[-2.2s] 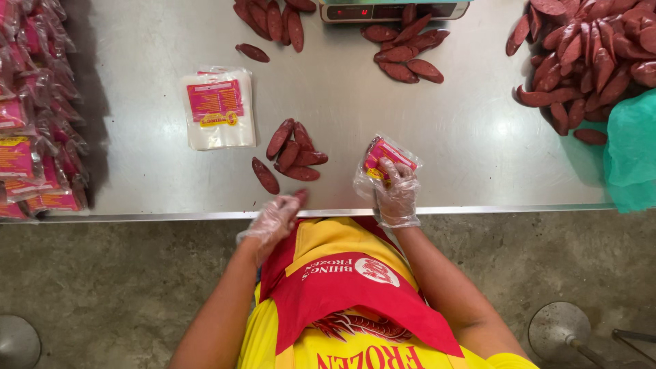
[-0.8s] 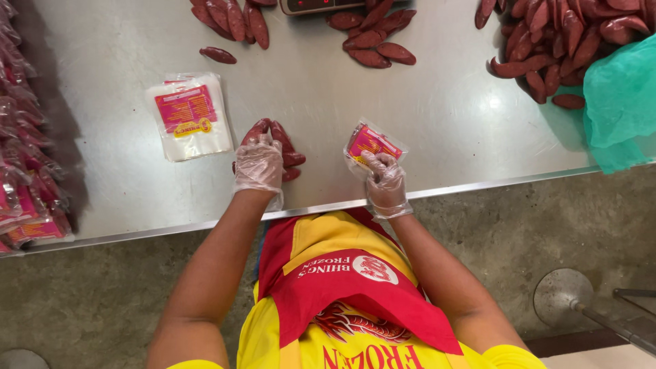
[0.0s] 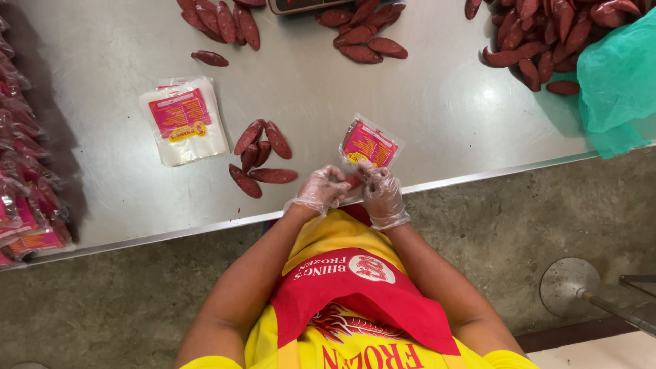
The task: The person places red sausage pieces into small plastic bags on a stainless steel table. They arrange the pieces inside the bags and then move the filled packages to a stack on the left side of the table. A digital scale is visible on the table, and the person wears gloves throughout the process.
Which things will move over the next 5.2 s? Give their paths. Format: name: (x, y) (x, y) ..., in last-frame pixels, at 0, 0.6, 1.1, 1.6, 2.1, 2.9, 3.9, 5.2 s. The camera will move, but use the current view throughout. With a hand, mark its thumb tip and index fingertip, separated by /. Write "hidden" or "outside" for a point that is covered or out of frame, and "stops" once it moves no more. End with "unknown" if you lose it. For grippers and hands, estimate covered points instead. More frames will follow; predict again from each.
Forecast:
pink-labelled plastic bag: (369, 149) (372, 150) (374, 157) (371, 156) (369, 152) (386, 150) (368, 175) (366, 163)
red sausage piece: (273, 175) (273, 175) (273, 175) (287, 163) (353, 187) hidden hidden hidden
red sausage piece: (249, 157) (249, 157) (249, 157) (249, 157) (249, 157) (249, 157) (249, 157) (306, 192)
left hand: (348, 185)/(342, 180) (367, 181)/(368, 184) (263, 176)/(266, 159) (281, 166)/(278, 157) (357, 193)/(359, 186) (375, 182)/(369, 178) (292, 172)/(291, 165) (305, 190)/(310, 185)
right hand: (371, 179)/(361, 162) (370, 185)/(364, 163) (386, 165)/(379, 163) (384, 163)/(379, 161) (388, 160)/(379, 156) (358, 166)/(347, 155) (373, 153)/(370, 140) (361, 185)/(364, 169)

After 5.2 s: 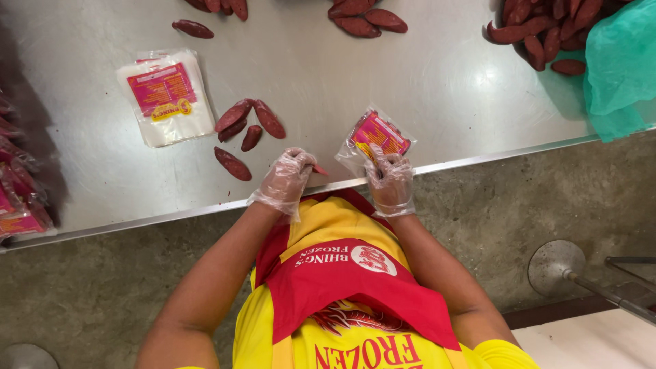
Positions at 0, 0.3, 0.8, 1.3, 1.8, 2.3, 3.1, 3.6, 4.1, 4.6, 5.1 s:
red sausage piece: (251, 137) (251, 137) (251, 137) (251, 137) hidden hidden (265, 156) (354, 181) hidden hidden hidden
red sausage piece: (233, 130) (233, 130) (233, 130) (233, 130) (233, 130) (233, 130) (233, 130) (233, 130) (233, 130) (233, 138) (266, 153)
left hand: (310, 169)/(315, 163) (309, 181)/(310, 174) (360, 165)/(351, 162) (319, 149)/(318, 147) (260, 139)/(250, 114) (293, 168)/(270, 145) (264, 159)/(260, 151) (336, 185)/(332, 181) (361, 158)/(363, 149) (243, 146)/(235, 140) (263, 157)/(254, 149)

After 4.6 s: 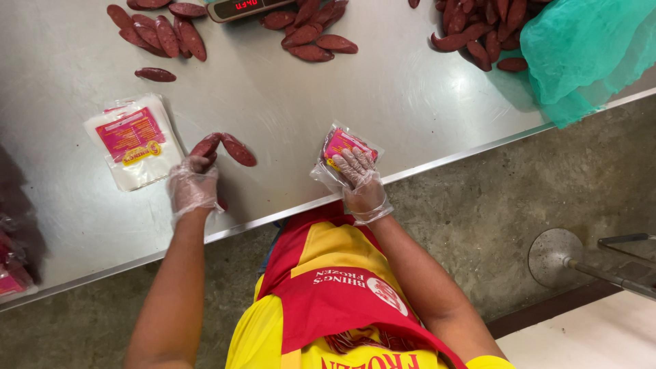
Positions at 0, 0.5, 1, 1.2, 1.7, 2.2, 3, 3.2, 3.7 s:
pink-labelled plastic bag: (346, 154) (345, 155) (354, 161) (355, 159) (356, 160) (353, 158) (356, 162) (356, 164) (351, 166)
red sausage piece: (205, 162) (239, 174) (336, 201) hidden hidden hidden hidden hidden hidden
red sausage piece: (238, 150) (238, 150) (238, 150) (238, 150) (249, 150) (268, 179) hidden hidden hidden
red sausage piece: (208, 193) (208, 193) (208, 193) (208, 193) (208, 193) (208, 193) (208, 193) (208, 193) (210, 208)
left hand: (217, 168)/(209, 164) (238, 177)/(228, 170) (333, 195)/(330, 191) (348, 189)/(351, 185) (270, 157)/(259, 154) (260, 182)/(266, 173) (353, 188)/(356, 184) (352, 185)/(356, 185) (195, 209)/(209, 197)
right hand: (348, 182)/(336, 158) (344, 177)/(339, 159) (352, 193)/(359, 172) (353, 195)/(353, 175) (348, 198)/(351, 177) (350, 194)/(354, 172) (351, 194)/(349, 180) (348, 191)/(346, 186) (338, 194)/(351, 173)

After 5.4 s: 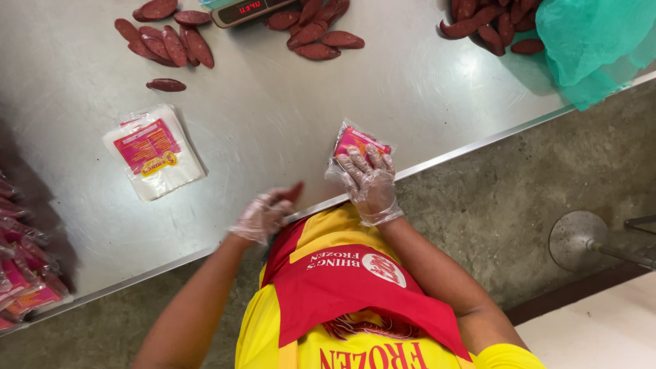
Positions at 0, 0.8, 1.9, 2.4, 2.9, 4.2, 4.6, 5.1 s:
pink-labelled plastic bag: (359, 152) (361, 152) (353, 161) (348, 156) (340, 195) (301, 190) (307, 186) (304, 173)
left hand: (289, 199)/(293, 190) (337, 166)/(338, 169) (334, 156)/(339, 149) (339, 157)/(344, 159) (311, 207)/(306, 153) (286, 178)/(279, 180) (293, 196)/(286, 174) (298, 196)/(291, 180)
right hand: (346, 176)/(341, 157) (343, 180)/(336, 163) (375, 155)/(359, 148) (374, 135)/(358, 127) (330, 159)/(306, 174) (311, 178)/(303, 172) (309, 169)/(302, 155) (310, 187)/(298, 162)

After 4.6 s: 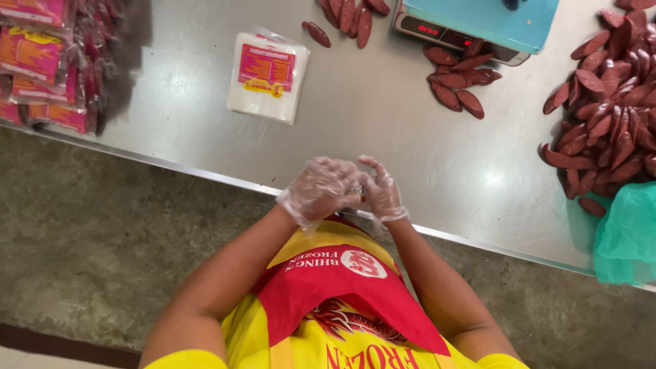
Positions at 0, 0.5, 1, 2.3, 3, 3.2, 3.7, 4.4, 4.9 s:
pink-labelled plastic bag: (355, 190) (362, 178) (226, 90) hidden hidden hidden hidden hidden hidden
pink-labelled plastic bag: (268, 76) (268, 76) (268, 76) (268, 76) (268, 76) (268, 76) (268, 76) (280, 57) (288, 72)
bunch of red sausage pieces: (352, 16) (352, 16) (352, 16) (352, 16) (361, 56) (356, 87) (351, 111) (324, 85) (324, 85)
left hand: (344, 190)/(354, 170) (346, 193)/(346, 176) (218, 105)/(221, 95) outside (366, 76)/(367, 59) (352, 69)/(352, 55) (364, 104)/(367, 88) (298, 88)/(295, 87) (281, 78)/(279, 79)
right hand: (361, 176)/(362, 161) (358, 192)/(362, 166) (287, 141)/(288, 132) (328, 138)/(341, 124) (366, 55)/(378, 33) (363, 69)/(367, 50) (353, 105)/(361, 89) (127, 158)/(125, 123) (165, 174)/(150, 57)

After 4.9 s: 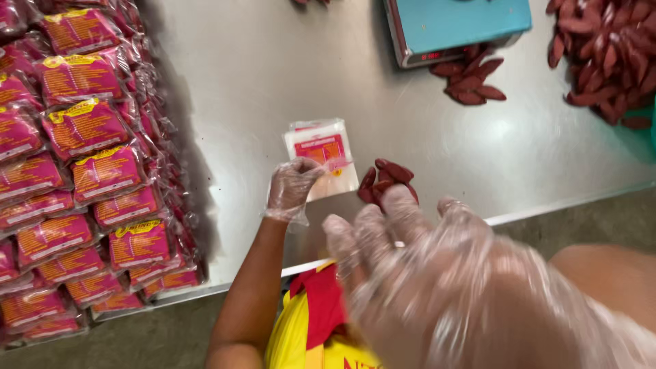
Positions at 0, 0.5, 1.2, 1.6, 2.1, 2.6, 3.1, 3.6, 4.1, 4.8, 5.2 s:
pink-labelled plastic bag: (328, 164) (327, 173) (352, 191) (386, 163) (442, 154) (486, 174) (478, 184) (472, 181) (480, 176) (469, 178) (465, 182)
red sausage piece: hidden hidden hidden hidden hidden hidden (396, 144) (427, 204) hidden hidden hidden
left hand: (321, 168)/(318, 169) (337, 177)/(339, 173) (354, 182)/(357, 174) (360, 163)/(365, 151) (423, 155)/(426, 158) (388, 175)/(379, 164) (387, 159)/(387, 146) (430, 210)/(427, 207) (422, 197)/(420, 191) (405, 189)/(408, 180) (374, 216)/(373, 199)
right hand: (364, 311)/(320, 243) (336, 190)/(329, 150) (356, 190)/(347, 173) (390, 174)/(392, 152) (438, 163)/(431, 149) (462, 183)/(458, 171) (442, 186)/(449, 182) (440, 196)/(442, 178) (437, 191)/(438, 176) (444, 194)/(449, 172) (444, 192)/(452, 178)

